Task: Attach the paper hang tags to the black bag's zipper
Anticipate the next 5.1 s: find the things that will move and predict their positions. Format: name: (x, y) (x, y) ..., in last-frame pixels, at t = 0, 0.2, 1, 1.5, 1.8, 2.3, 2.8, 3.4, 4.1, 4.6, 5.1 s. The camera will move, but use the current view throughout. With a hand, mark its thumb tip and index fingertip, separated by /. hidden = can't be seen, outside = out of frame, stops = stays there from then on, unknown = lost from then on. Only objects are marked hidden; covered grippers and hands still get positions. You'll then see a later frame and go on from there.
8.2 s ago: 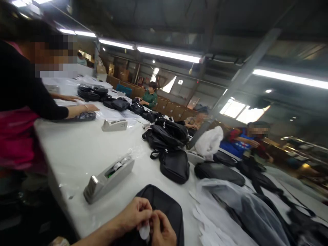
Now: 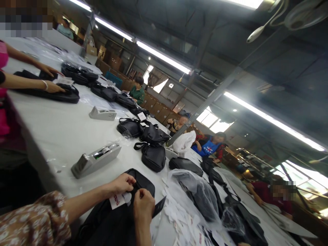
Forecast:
bunch of paper hang tags: (138, 204) (137, 206) (135, 206) (136, 205) (160, 189) (159, 192) (159, 195) (163, 199) (160, 191) (141, 197) (155, 198)
black zippered bag: (119, 216) (117, 214) (120, 213) (120, 210) (123, 205) (125, 203) (126, 203) (127, 202) (125, 202) (127, 208) (127, 208)
right hand: (140, 190)/(136, 192) (137, 186)/(133, 187) (136, 187)/(132, 190) (137, 186)/(134, 185) (143, 175)/(140, 173) (142, 176)/(139, 178) (144, 178)/(141, 180) (147, 178)/(146, 175) (145, 176)/(142, 179) (139, 209)/(146, 187) (160, 190)/(155, 197)

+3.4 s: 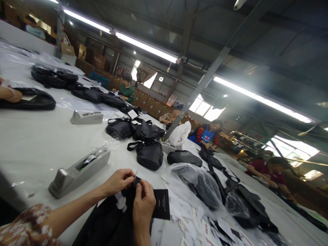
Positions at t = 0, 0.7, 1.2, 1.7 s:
bunch of paper hang tags: (160, 204) (155, 196) (136, 205) (150, 206)
black zippered bag: (114, 221) (110, 223) (113, 228) (113, 228)
left hand: (135, 179)/(135, 181) (132, 179)/(131, 182) (135, 183)/(136, 180) (133, 202)/(135, 204)
right hand: (139, 183)/(137, 181) (137, 182)/(134, 185) (135, 219)/(141, 193) (155, 196)/(150, 204)

